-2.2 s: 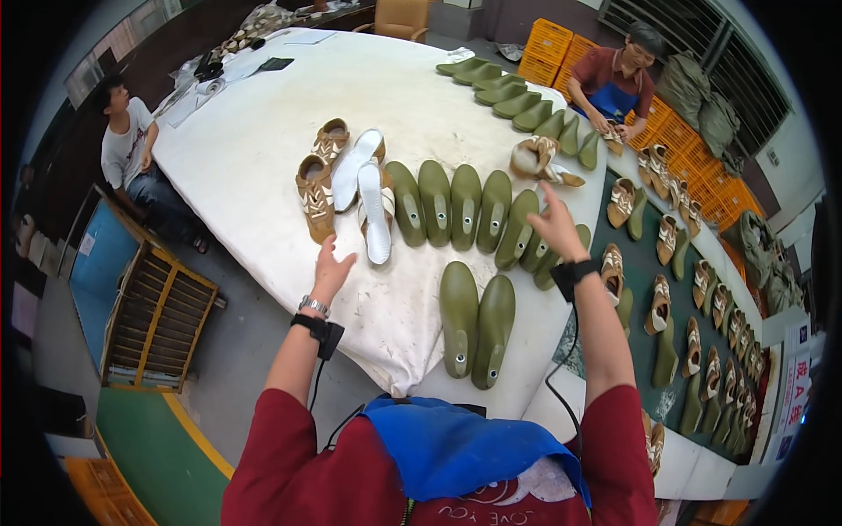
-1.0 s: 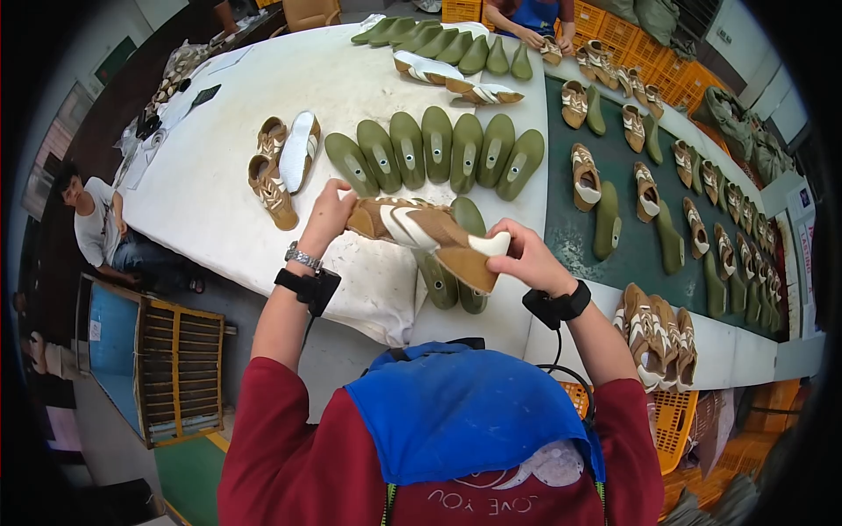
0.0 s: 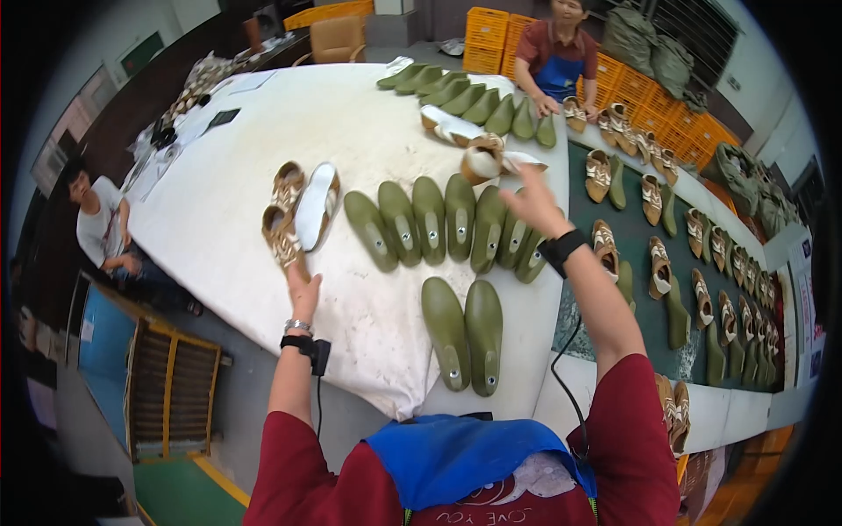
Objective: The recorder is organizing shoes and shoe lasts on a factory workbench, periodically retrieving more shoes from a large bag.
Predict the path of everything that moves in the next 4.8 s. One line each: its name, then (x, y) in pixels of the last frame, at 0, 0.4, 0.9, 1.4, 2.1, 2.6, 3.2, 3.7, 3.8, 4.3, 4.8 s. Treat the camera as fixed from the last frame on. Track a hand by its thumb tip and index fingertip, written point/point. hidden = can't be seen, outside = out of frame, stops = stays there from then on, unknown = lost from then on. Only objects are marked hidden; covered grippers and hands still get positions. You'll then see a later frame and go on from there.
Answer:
brown and white sneaker: (484, 159) (443, 129) stops
brown and white sneaker: (284, 241) (285, 240) (443, 336) (502, 363) (510, 368) (598, 395) (601, 407) stops
left hand: (318, 274)/(296, 259) (300, 259)/(278, 249) (378, 337)/(392, 331) (420, 327)/(425, 297) (432, 291)/(439, 284) (459, 346)/(454, 320) (465, 361)/(467, 352) (469, 353)/(471, 345) (469, 354)/(471, 346) (469, 353)/(470, 345) (456, 340)/(449, 325)
right hand: (500, 193)/(509, 161) (508, 350)/(502, 335) (509, 332)/(527, 288) (547, 332)/(541, 311) (582, 347)/(559, 329) (569, 426)/(573, 421) (486, 382)/(487, 348) stops

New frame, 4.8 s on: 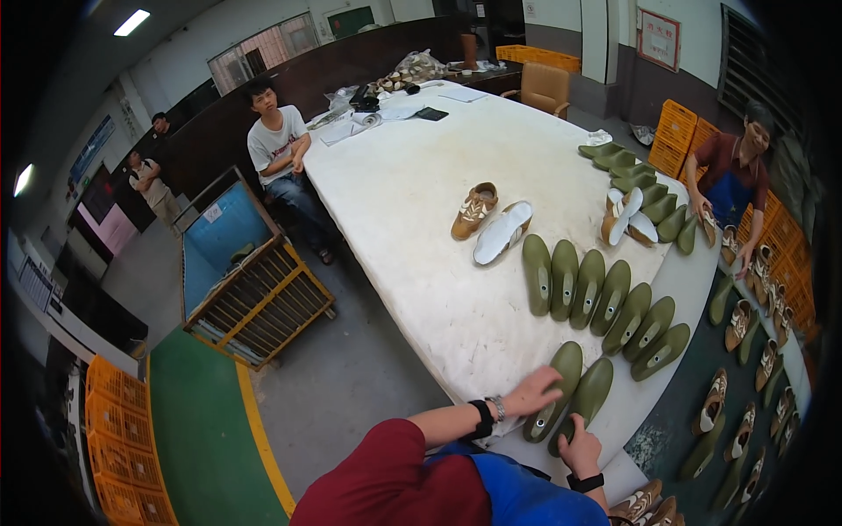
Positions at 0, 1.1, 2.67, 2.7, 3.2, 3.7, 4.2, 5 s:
brown and white sneaker: (474, 210) (474, 210) (474, 210) (474, 210) (474, 210) (474, 210) (491, 228) (634, 323)
brown and white sneaker: (503, 233) (503, 233) (503, 233) (503, 233) (503, 233) (503, 233) (507, 251) (663, 434)
green shoe last: (585, 401) (585, 400) (681, 413) (680, 414) (672, 419) (675, 423) (681, 430) (681, 430)
right hand: (562, 439)/(575, 418) (559, 441)/(571, 421) (672, 431)/(679, 424) (670, 432)/(678, 424) (654, 450)/(662, 439) (646, 472)/(657, 453) (641, 450)/(645, 444) (657, 483)/(669, 472)

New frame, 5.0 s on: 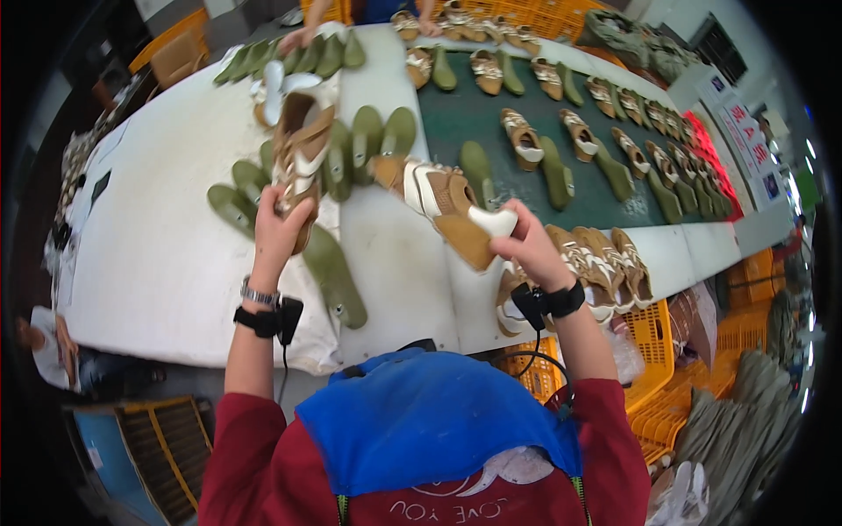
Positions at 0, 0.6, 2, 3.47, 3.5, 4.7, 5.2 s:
brown and white sneaker: (300, 164) (346, 238) (460, 268) (457, 130) stops
brown and white sneaker: (441, 205) (365, 94) (335, 88) stops
green shoe last: (334, 276) (334, 276) (360, 272) (374, 288) stops
green shoe last: (311, 159) (311, 159) (311, 159) (300, 148) (299, 149) (295, 268) (301, 278)
green shoe last: (337, 160) (337, 160) (337, 160) (331, 157) (331, 158) (332, 279) (336, 277)
green shoe last: (367, 142) (367, 142) (367, 142) (362, 138) (362, 139) (414, 268) (423, 271)
green shoe last: (397, 134) (397, 134) (397, 134) (395, 133) (395, 133) (452, 260) (458, 261)
left hand: (310, 204)/(295, 196) (299, 248)/(339, 246) (377, 295)/(379, 287) (330, 168)/(307, 149) (330, 164)/(304, 147) (330, 314)/(315, 311) (278, 211)/(249, 206)
right hand: (489, 244)/(492, 223) (385, 125)/(392, 90) (464, 323)/(464, 312) (352, 154)/(368, 136) (350, 153)/(365, 136) (410, 308)/(415, 271) (420, 310)/(427, 272)

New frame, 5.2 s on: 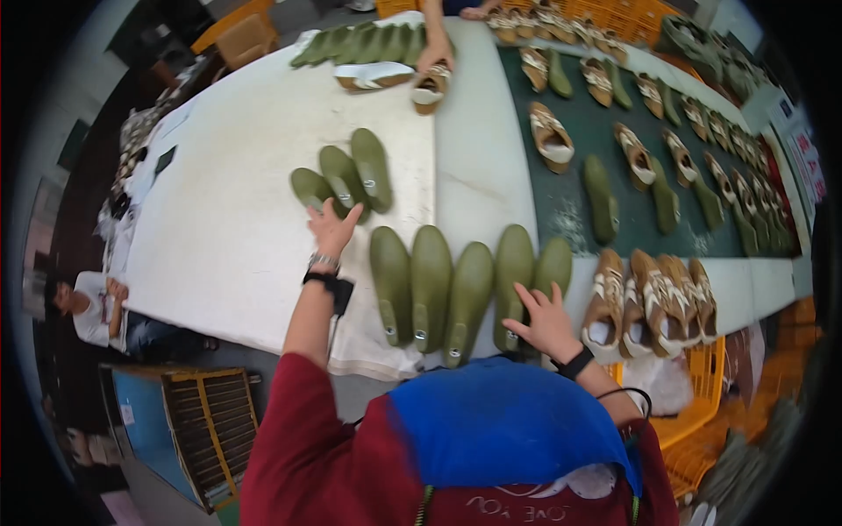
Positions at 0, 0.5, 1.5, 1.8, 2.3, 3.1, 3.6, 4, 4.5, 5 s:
brown and white sneaker: (604, 305) (604, 305) (604, 305) (604, 305) (604, 305) (604, 305) (604, 305) (604, 305) (590, 292) (496, 257)
green shoe last: (468, 301) (468, 301) (468, 301) (450, 275) (445, 268) stops
green shoe last: (316, 192) (325, 183) (385, 171) stops
green shoe last: (342, 180) (354, 172) (411, 151) stops
green shoe last: (371, 168) (382, 163) (448, 147) stops
green shoe last: (391, 284) (391, 284) (384, 280) (375, 274) (368, 275) stops
green shoe last: (430, 287) (430, 287) (423, 289) (416, 278) (409, 277) (407, 267) (404, 267) (405, 262) (407, 267) (408, 274)
green shoe last: (513, 284) (508, 281) (503, 281) (488, 258) (481, 248) stops
green shoe last: (550, 279) (547, 270) (547, 288) (533, 267) (523, 259) (536, 242) (546, 190) (554, 202) stops
left hand: (360, 209)/(327, 202) (345, 181)/(340, 195) (436, 359)/(402, 313) (447, 337)/(404, 291) (380, 274)/(364, 242) (440, 281)/(425, 266) (431, 279)/(420, 267) (428, 273)/(419, 262) (441, 278)/(431, 273) (346, 263)/(334, 252)
right hand: (507, 325)/(517, 287) (504, 326)/(518, 287) (516, 325)/(549, 280) (505, 297)/(531, 255) (502, 283)/(523, 242) (527, 277)/(541, 242) (531, 217)/(527, 196) (554, 316)/(560, 305) (586, 338)/(593, 326) (503, 327)/(509, 316)

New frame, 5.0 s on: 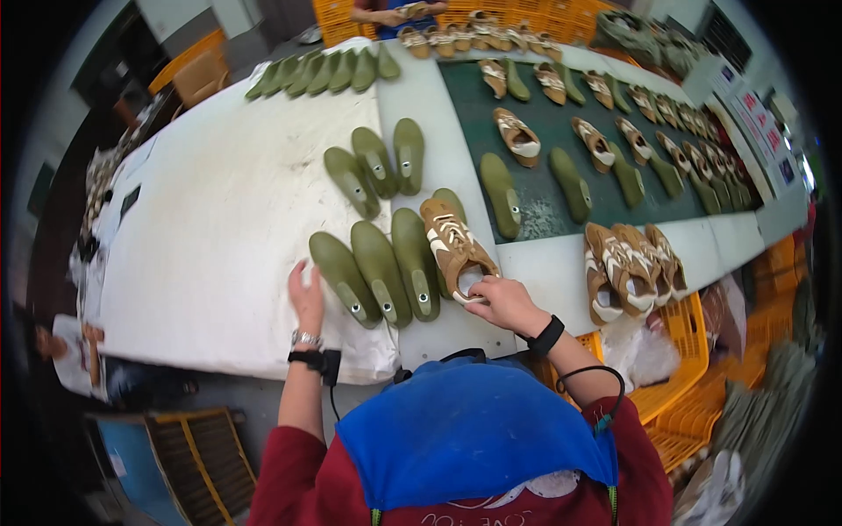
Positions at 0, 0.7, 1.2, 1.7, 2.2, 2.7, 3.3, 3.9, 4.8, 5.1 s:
brown and white sneaker: (457, 250) (505, 264) (511, 277) (509, 277) (512, 277) (498, 267) (444, 242) (469, 239) (474, 143) (474, 134)
left hand: (316, 271)/(303, 263) (301, 323)/(282, 326) (305, 324)/(285, 325) (306, 326)/(287, 328) (308, 322)/(288, 324) (312, 326)/(291, 329) (313, 314)/(293, 316) (318, 316)/(296, 318) (301, 333)/(282, 335) (299, 335)/(281, 338)
right hand: (471, 308)/(475, 298) (524, 313)/(526, 303) (537, 328)/(536, 317) (533, 331)/(533, 318) (536, 327)/(537, 316) (539, 304)/(532, 301) (495, 272)/(494, 257) (506, 262)/(507, 249) (480, 168)/(479, 162) (486, 166)/(482, 146)

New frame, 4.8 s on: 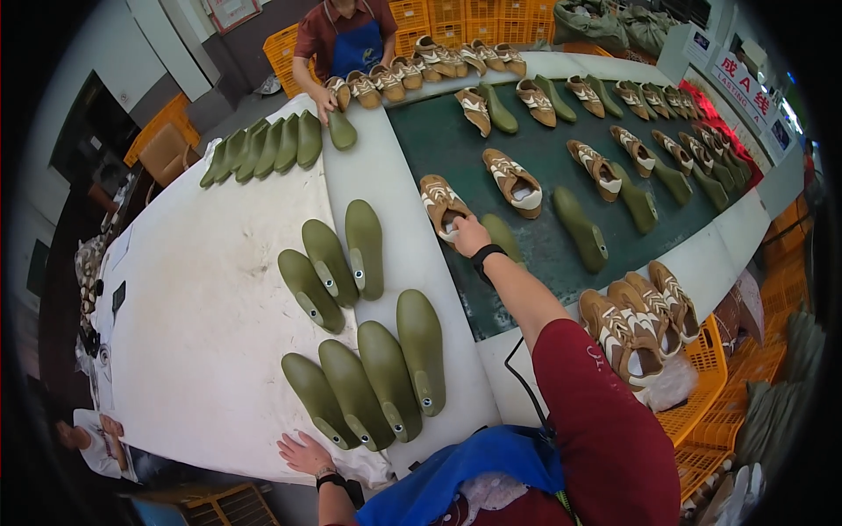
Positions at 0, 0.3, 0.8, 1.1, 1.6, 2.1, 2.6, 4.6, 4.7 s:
green shoe last: (501, 237) (501, 237) (496, 249) (501, 253) (514, 253) stops
brown and white sneaker: (605, 345) (605, 345) (605, 345) (605, 345) (605, 345) (540, 376) (529, 400) stops
brown and white sneaker: (620, 337) (620, 337) (620, 337) (620, 337) (617, 335) (558, 343) (604, 310) (539, 352) (539, 352)
brown and white sneaker: (641, 316) (641, 316) (641, 316) (641, 316) (641, 316) (580, 321) (587, 352) stops
brown and white sneaker: (654, 308) (654, 308) (654, 308) (654, 308) (654, 308) (654, 308) (654, 308) (609, 315) (608, 316)
right hand: (456, 237)/(455, 229) (462, 235)/(455, 211) (508, 278)/(513, 251) (515, 287)/(519, 258) (624, 376)/(631, 357) (571, 402)/(571, 387) (614, 374)/(619, 353) (610, 347)/(612, 321) (611, 348)/(611, 324)

